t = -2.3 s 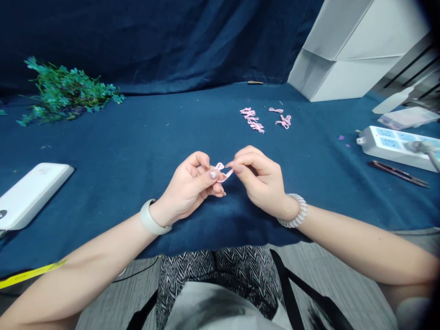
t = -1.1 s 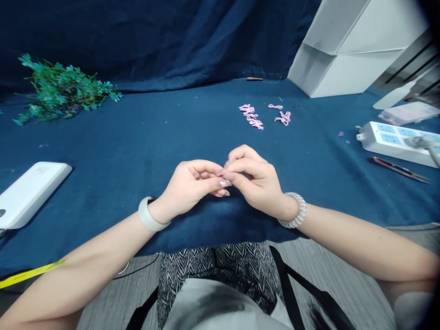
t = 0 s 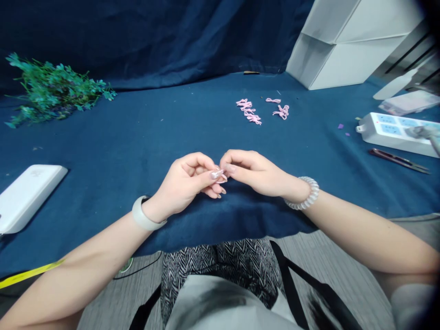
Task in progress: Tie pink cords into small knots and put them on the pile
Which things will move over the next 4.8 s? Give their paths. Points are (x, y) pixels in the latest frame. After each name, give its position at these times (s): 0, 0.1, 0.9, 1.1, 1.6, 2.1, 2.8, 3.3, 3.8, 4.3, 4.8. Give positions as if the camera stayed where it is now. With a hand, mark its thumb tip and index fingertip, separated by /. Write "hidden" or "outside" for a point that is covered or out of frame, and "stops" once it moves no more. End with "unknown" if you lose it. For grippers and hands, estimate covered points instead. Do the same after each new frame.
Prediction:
small pink knotted cord: (221, 176) (222, 179) (222, 175) (222, 174) (221, 172) (223, 175) (221, 170) (218, 170) (210, 168) stops
left hand: (225, 174)/(215, 173) (226, 177)/(216, 177) (224, 171)/(213, 174) (224, 171)/(211, 174) (222, 171)/(210, 173) (224, 174)/(214, 176) (224, 167)/(216, 172) (222, 165)/(216, 169) (217, 160)/(207, 168) stops
right hand: (221, 169)/(224, 176) (222, 176)/(225, 180) (224, 170)/(230, 178) (224, 167)/(230, 177) (221, 159)/(227, 173) (218, 168)/(228, 177) (226, 165)/(228, 171) (221, 166)/(224, 173) (220, 176)/(221, 182) (217, 174)/(221, 171) (211, 173)/(216, 174)

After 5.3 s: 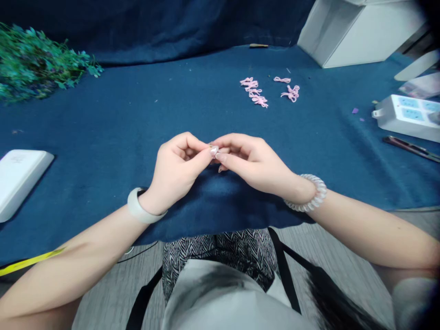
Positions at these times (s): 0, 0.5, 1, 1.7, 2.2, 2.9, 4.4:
small pink knotted cord: (215, 153) (217, 153) (216, 152) (219, 150) (216, 150) (207, 143) (213, 148)
left hand: (218, 151)/(207, 155) (218, 151)/(211, 153) (218, 149)/(210, 150) (220, 149)/(217, 153) (220, 147)/(214, 152) (210, 138)/(205, 141) (216, 144)/(208, 147)
right hand: (214, 156)/(209, 155) (214, 156)/(218, 158) (214, 156)/(220, 160) (219, 152)/(228, 157) (216, 152)/(219, 156) (220, 149)/(223, 150) (211, 151)/(211, 160)

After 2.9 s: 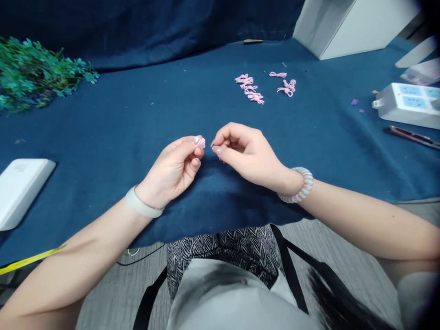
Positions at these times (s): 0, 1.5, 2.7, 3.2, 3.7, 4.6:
small pink knotted cord: (201, 143) (206, 149) (207, 151) (208, 150) (205, 153) (206, 153)
left hand: (204, 138)/(199, 142) (210, 144)/(201, 148) (208, 143)/(203, 153) (207, 141)/(203, 151) (220, 161)/(208, 141) (218, 156)/(208, 151)
right hand: (215, 149)/(217, 150) (203, 152)/(205, 160) (206, 155)/(210, 161) (210, 153)/(215, 160) (210, 155)/(217, 166) (211, 155)/(214, 164)

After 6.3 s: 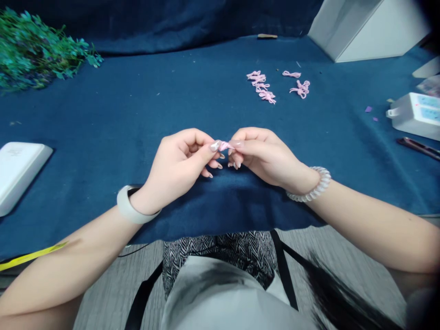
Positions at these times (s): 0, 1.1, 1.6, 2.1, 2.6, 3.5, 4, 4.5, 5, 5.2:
left hand: (228, 145)/(217, 153) (222, 146)/(215, 147) (211, 134)/(217, 139) (228, 153)/(224, 155) (225, 147)/(219, 154) (220, 144)/(217, 151) (225, 149)/(226, 150) (200, 125)/(215, 137) (220, 142)/(216, 159) (221, 142)/(216, 159)
right hand: (227, 143)/(235, 155) (223, 146)/(231, 160) (222, 147)/(231, 157) (220, 151)/(230, 158) (221, 148)/(227, 159) (223, 160)/(224, 160) (224, 148)/(230, 159) (223, 144)/(230, 156) (228, 135)/(235, 160) (219, 149)/(226, 162)

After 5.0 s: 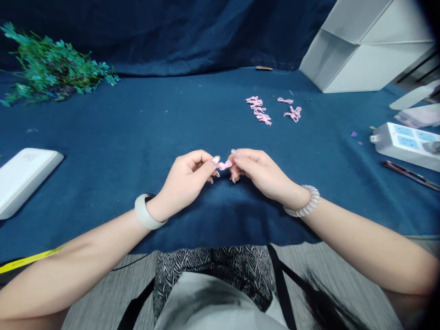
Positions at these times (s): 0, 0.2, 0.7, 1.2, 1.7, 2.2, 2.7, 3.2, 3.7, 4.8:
small pink knotted cord: (224, 165) (222, 166) (225, 168) (224, 165) (224, 165) (221, 166) (232, 150) (245, 132) (268, 128) (263, 128)
left hand: (221, 158)/(217, 173) (222, 158)/(217, 173) (206, 146)/(213, 162) (227, 175)/(232, 161) (225, 165)/(219, 170) (219, 159)/(215, 170) (206, 152)/(211, 151) (204, 150)/(211, 150) (199, 148)/(208, 150) (195, 145)/(206, 148)
right hand: (228, 153)/(234, 175) (221, 165)/(226, 176) (219, 172)/(226, 177) (222, 168)/(227, 177) (221, 174)/(222, 173) (224, 165)/(224, 171) (237, 147)/(239, 153) (251, 132)/(251, 136) (280, 122)/(280, 116) (261, 127)/(262, 125)

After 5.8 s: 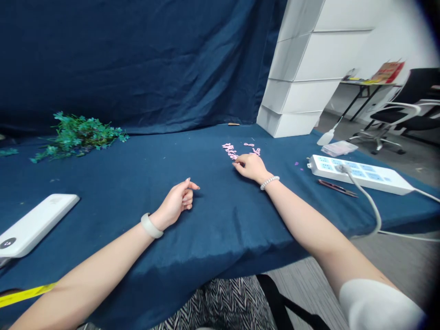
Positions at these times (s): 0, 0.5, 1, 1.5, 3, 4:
left hand: (191, 179)/(197, 190) (191, 180)/(199, 192) (214, 213)/(202, 221) (214, 222)/(203, 227) stops
right hand: (235, 164)/(236, 166) (242, 162)/(241, 162) (238, 164)/(239, 161) (236, 155)/(234, 155) (238, 160)/(239, 160) (235, 160)/(237, 158)

